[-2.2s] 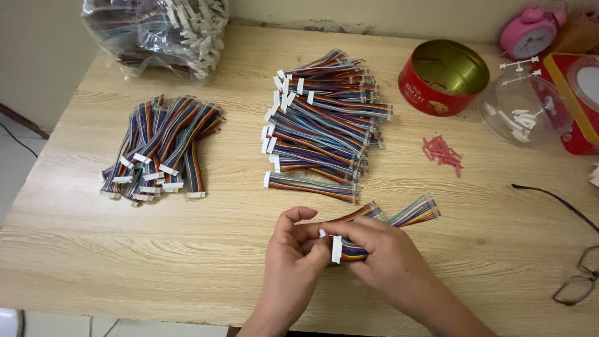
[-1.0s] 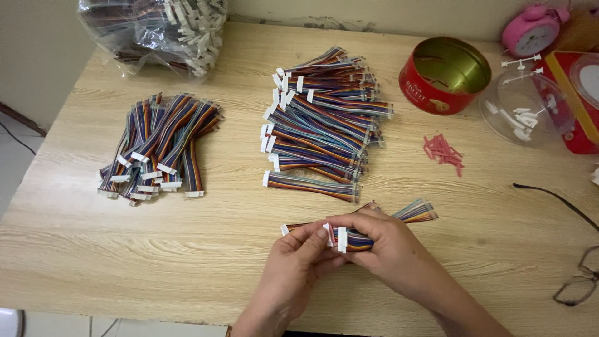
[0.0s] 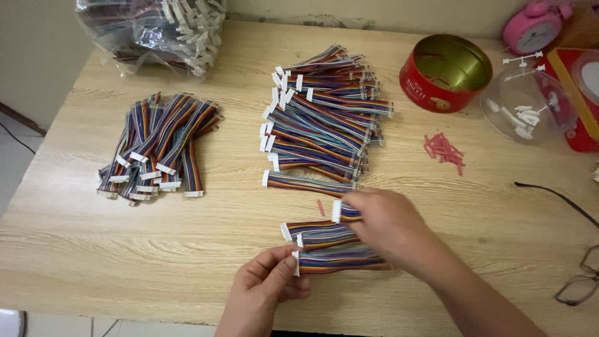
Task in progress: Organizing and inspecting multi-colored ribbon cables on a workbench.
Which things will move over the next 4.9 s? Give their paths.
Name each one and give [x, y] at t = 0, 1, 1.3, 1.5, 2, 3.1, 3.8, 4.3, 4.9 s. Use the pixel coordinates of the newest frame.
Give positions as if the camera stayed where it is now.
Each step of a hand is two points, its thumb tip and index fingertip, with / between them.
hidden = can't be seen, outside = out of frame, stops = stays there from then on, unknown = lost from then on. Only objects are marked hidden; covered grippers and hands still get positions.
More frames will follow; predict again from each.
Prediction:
rainbow ribbon cable with white connector: [344, 259] [323, 238] [337, 222] [338, 213] [343, 173] [350, 151] [349, 176] [373, 177] [369, 182]
rainbow ribbon cable with white connector: [365, 213] [380, 198] [407, 303] [424, 263] [431, 212] [421, 205] [377, 214] [368, 196] [362, 199]
left hand: [291, 259]/[301, 251] [272, 250]/[283, 241] [277, 237]/[287, 228] [274, 228]/[286, 221] [281, 184]/[291, 180] [292, 169]/[300, 167] [314, 186]/[318, 184] [323, 194]/[316, 175] [318, 192]/[318, 182]
right hand: [350, 227]/[343, 207] [353, 201]/[361, 198] [376, 262]/[364, 250] [408, 214]/[402, 215] [426, 164]/[414, 171] [411, 180]/[406, 173] [368, 180]/[357, 176] [338, 217]/[333, 166] [338, 216]/[326, 185]

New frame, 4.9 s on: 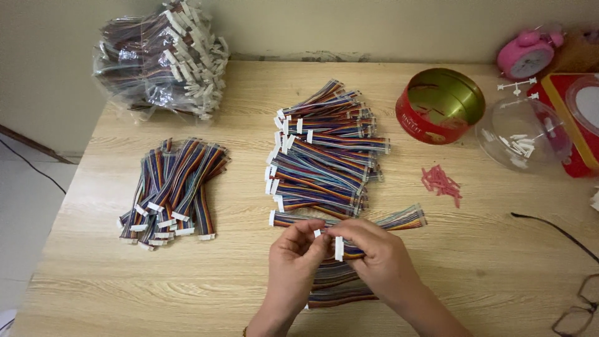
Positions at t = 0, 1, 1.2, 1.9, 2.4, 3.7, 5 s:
rainbow ribbon cable with white connector: [373, 226] [352, 216] [354, 229] [386, 235] [378, 236] [370, 237] [377, 243]
rainbow ribbon cable with white connector: [365, 251] [431, 244] [443, 250] stops
left hand: [325, 236]/[324, 225] [306, 221]/[300, 208] [319, 227]/[310, 210] [327, 236]/[329, 227] [325, 237]/[313, 223] [323, 237]/[306, 214] [318, 235]/[309, 214]
right hand: [344, 259]/[332, 231] [395, 254]/[399, 221] [363, 245]/[366, 222] [337, 253]/[335, 228] [337, 259]/[327, 238] [336, 251]/[329, 226] [335, 255]/[329, 230]

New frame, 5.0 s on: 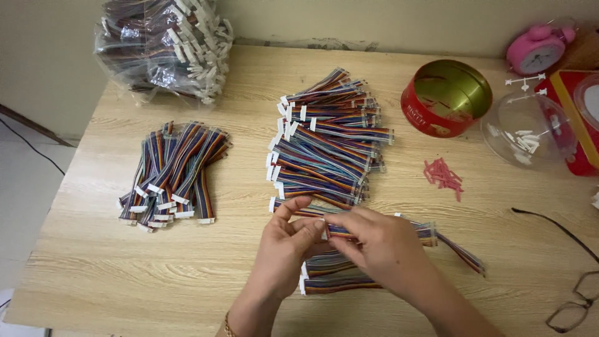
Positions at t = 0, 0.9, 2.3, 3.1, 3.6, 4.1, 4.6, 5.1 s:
rainbow ribbon cable with white connector: [376, 231] [383, 234] [376, 236] [376, 234] [380, 234] [337, 214] [334, 214] [349, 220]
rainbow ribbon cable with white connector: [442, 238] [442, 238] [442, 238] [442, 238] [442, 238] [447, 224] [414, 227] [419, 244]
left hand: [318, 222]/[310, 201] [326, 232]/[317, 210] [326, 233]/[316, 217] [324, 230]/[315, 216] [322, 228]/[327, 218] [290, 220]/[289, 213] [288, 223]/[287, 215] [307, 226]/[308, 218]
right hand: [334, 242]/[329, 216] [334, 243]/[329, 223] [333, 246]/[322, 229] [336, 242]/[328, 223] [335, 244]/[332, 220] [432, 217]/[436, 208] [395, 226]/[402, 215] [399, 236]/[391, 222]

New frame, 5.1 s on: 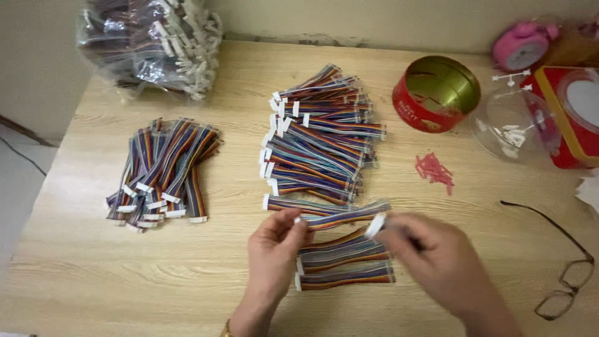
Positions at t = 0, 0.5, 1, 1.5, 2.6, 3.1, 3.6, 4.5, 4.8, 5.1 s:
rainbow ribbon cable with white connector: [342, 216] [352, 220] [343, 234] [357, 242] [358, 249] [359, 241] [354, 243] [348, 214] [352, 207] [360, 213]
rainbow ribbon cable with white connector: [412, 239] [378, 239] [373, 244] [369, 245] [351, 250] [351, 250] [351, 250] [351, 250] [351, 250] hidden
small pink plastic clip: hidden hidden hidden hidden hidden hidden hidden [445, 188] [349, 225] [317, 242]
left hand: [300, 223]/[300, 215] [311, 235]/[313, 223] [317, 249]/[321, 238] [317, 242]/[324, 229] [325, 247]/[329, 239] [315, 230]/[318, 231] [305, 234]/[307, 234] [293, 224]/[305, 233] [297, 223]/[308, 230] [300, 227]/[312, 232]
right hand: [391, 232]/[384, 217] [325, 241]/[342, 241] [331, 254]/[345, 256] [336, 249]/[348, 247] [350, 265]/[343, 244] [375, 254]/[374, 247] [385, 253]/[389, 255] [447, 195]/[450, 190] [363, 247]/[351, 225] [319, 257]/[319, 227]

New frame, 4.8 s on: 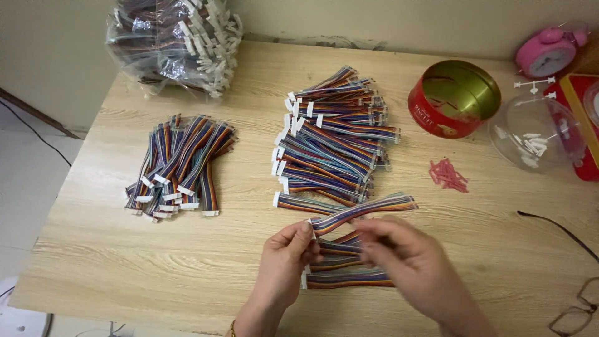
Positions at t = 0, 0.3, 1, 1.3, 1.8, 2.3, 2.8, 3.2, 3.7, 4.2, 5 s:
rainbow ribbon cable with white connector: [361, 210] [369, 217] [371, 240] [371, 242] [366, 245] [364, 244] [375, 242] [369, 243] [361, 242] [366, 242] [377, 241]
small pink plastic clip: [357, 227] [324, 242] [326, 241] [328, 242] [325, 246] [327, 240] hidden hidden hidden hidden hidden
left hand: [306, 224]/[317, 231] [308, 227]/[320, 233] [317, 235]/[327, 246] [324, 242]/[330, 240] [317, 240]/[328, 240] [317, 235]/[325, 240] [326, 241]/[326, 239] [320, 237]/[318, 230] [322, 236]/[327, 233] [322, 236]/[328, 228] [323, 236]/[331, 230]
right hand: [370, 250]/[359, 228] [326, 258]/[326, 227] [324, 255]/[323, 226] [328, 256]/[326, 225] [329, 256]/[324, 234] [330, 253]/[329, 230] [336, 255]/[325, 235] [334, 255]/[324, 231] [327, 250]/[323, 223] [331, 253]/[326, 228] [334, 254]/[334, 230]

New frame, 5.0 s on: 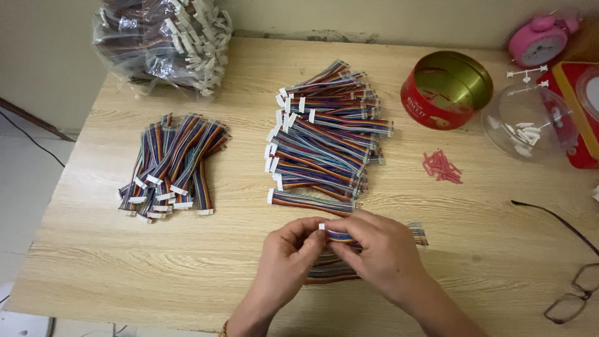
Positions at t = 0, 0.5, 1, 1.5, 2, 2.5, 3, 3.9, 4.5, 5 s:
rainbow ribbon cable with white connector: [373, 235] [378, 237] [371, 235] [373, 234] [334, 227] [260, 190] [277, 194] [345, 218] [340, 225] [333, 231]
rainbow ribbon cable with white connector: [314, 202] [314, 202] [314, 202] [314, 202] [314, 202] [308, 200] [324, 205] [372, 242] [378, 249] [398, 225]
small pink plastic clip: hidden hidden hidden hidden [292, 238] [218, 225] [235, 222] [309, 229] hidden hidden
left hand: [319, 232]/[327, 226] [330, 239]/[332, 240] [322, 237]/[324, 232] [323, 230]/[328, 226] [286, 236]/[293, 228] [207, 226]/[215, 212] [224, 223]/[233, 211] [303, 232]/[310, 224] [312, 244]/[320, 239] [296, 237]/[301, 235]
right hand: [329, 249]/[328, 225] [337, 254]/[328, 236] [331, 247]/[321, 229] [336, 246]/[329, 221] [422, 193]/[425, 185] [297, 210]/[304, 196] [324, 211]/[325, 205] [316, 242]/[333, 239] [321, 250]/[330, 250] [354, 227]/[354, 211]

